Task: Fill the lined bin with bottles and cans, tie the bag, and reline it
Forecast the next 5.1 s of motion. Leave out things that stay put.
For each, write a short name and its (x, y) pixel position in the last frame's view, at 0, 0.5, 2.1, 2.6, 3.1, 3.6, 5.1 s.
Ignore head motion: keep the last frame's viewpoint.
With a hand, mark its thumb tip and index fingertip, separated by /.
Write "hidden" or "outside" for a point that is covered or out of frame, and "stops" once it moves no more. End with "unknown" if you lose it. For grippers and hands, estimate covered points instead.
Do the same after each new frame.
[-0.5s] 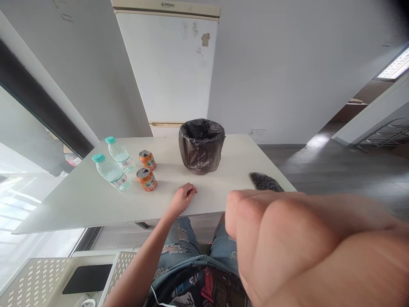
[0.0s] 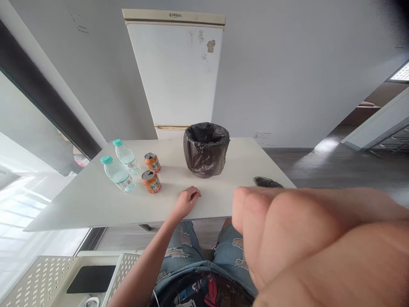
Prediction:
clear plastic bottle with teal cap: (118, 174) (118, 174) (241, 145) (202, 132) (197, 135) (191, 139) (191, 139)
clear plastic bottle with teal cap: (127, 158) (127, 158) (127, 158) (127, 158) (127, 158) (127, 158) (209, 131)

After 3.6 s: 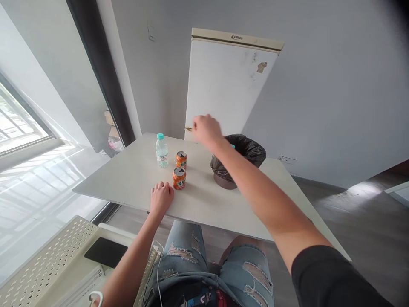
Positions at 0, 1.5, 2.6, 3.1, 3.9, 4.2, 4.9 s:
clear plastic bottle with teal cap: (162, 151) (245, 143) (239, 149) stops
orange soda can: (179, 178) (179, 178) (177, 178) (237, 135) hidden hidden hidden
orange soda can: (181, 159) (181, 159) (181, 159) (181, 159) (180, 160) (178, 162) (247, 150)
right hand: (198, 121)/(196, 122) (255, 125)/(251, 123) (172, 174)/(174, 163) (235, 133)/(240, 123) (178, 156)/(182, 143) (178, 154)/(181, 146) (248, 144)/(253, 136)

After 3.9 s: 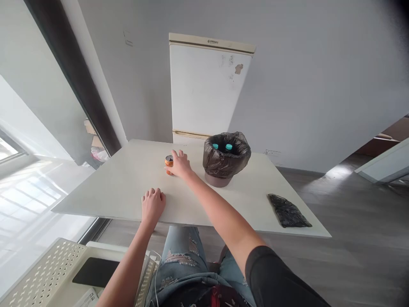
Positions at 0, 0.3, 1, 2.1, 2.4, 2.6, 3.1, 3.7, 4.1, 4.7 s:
black bin liner bag: (226, 156) (226, 156) (226, 156) (233, 123) (235, 116) (233, 119) (233, 130) (248, 119) (241, 123) (238, 129)
orange soda can: (170, 165) (169, 167) (234, 148) hidden hidden hidden hidden hidden hidden hidden
left hand: (161, 188)/(161, 192) (161, 188)/(161, 192) (161, 187)/(160, 194) (199, 115)/(198, 121) (187, 114)/(184, 115) (186, 116)/(180, 116) (199, 130)/(196, 129) (202, 106)/(200, 119) (224, 117)/(224, 122) (240, 129)/(237, 129)
right hand: (167, 161)/(170, 148) (167, 159)/(170, 151) (233, 143)/(237, 135) (260, 120)/(265, 130) (281, 113)/(284, 125) (289, 113)/(289, 122) (252, 132)/(259, 140) (285, 106)/(278, 121) (250, 122)/(247, 111) (235, 125)/(240, 119)

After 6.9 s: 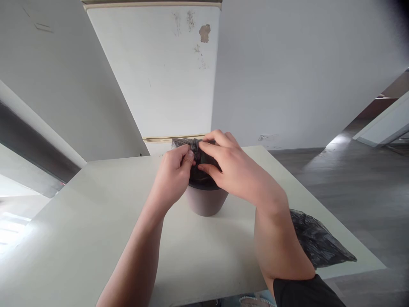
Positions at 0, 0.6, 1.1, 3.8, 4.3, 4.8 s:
black bin liner bag: (199, 164) (202, 164) (201, 164) hidden (290, 214) (289, 203)
left hand: (193, 146)/(188, 161) (197, 143)/(195, 141) (190, 142)/(189, 138) (176, 174)/(167, 178) stops
right hand: (205, 155)/(196, 154) (210, 152)/(213, 161) (210, 155)/(217, 158) unknown

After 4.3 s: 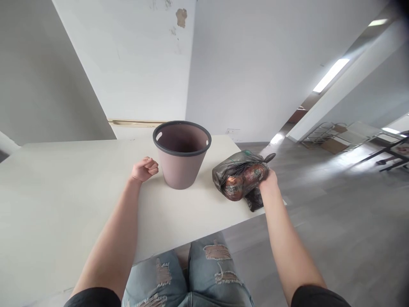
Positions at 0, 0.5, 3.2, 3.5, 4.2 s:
spare black trash bag: (255, 200) (255, 200) (128, 194) (162, 194) (184, 202)
right hand: (262, 155)/(260, 158) (271, 181)/(274, 179) (145, 180)/(127, 181) (182, 186)/(176, 181) (196, 206)/(192, 205)

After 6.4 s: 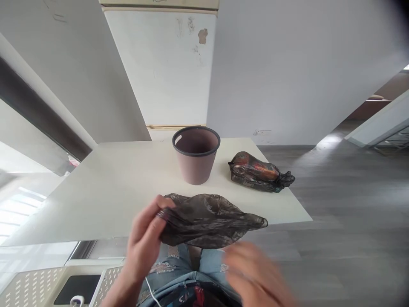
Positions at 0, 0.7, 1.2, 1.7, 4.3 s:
spare black trash bag: (208, 220) (212, 193) (194, 189) (183, 204) (231, 196)
left hand: (166, 208)/(172, 209) (198, 247)/(208, 249) (142, 196)/(150, 201) (134, 192)/(140, 195) (207, 287)/(223, 274)
right hand: (245, 267)/(236, 259) (226, 200)/(224, 197) (223, 183)/(227, 177) (187, 219)/(182, 219) unknown

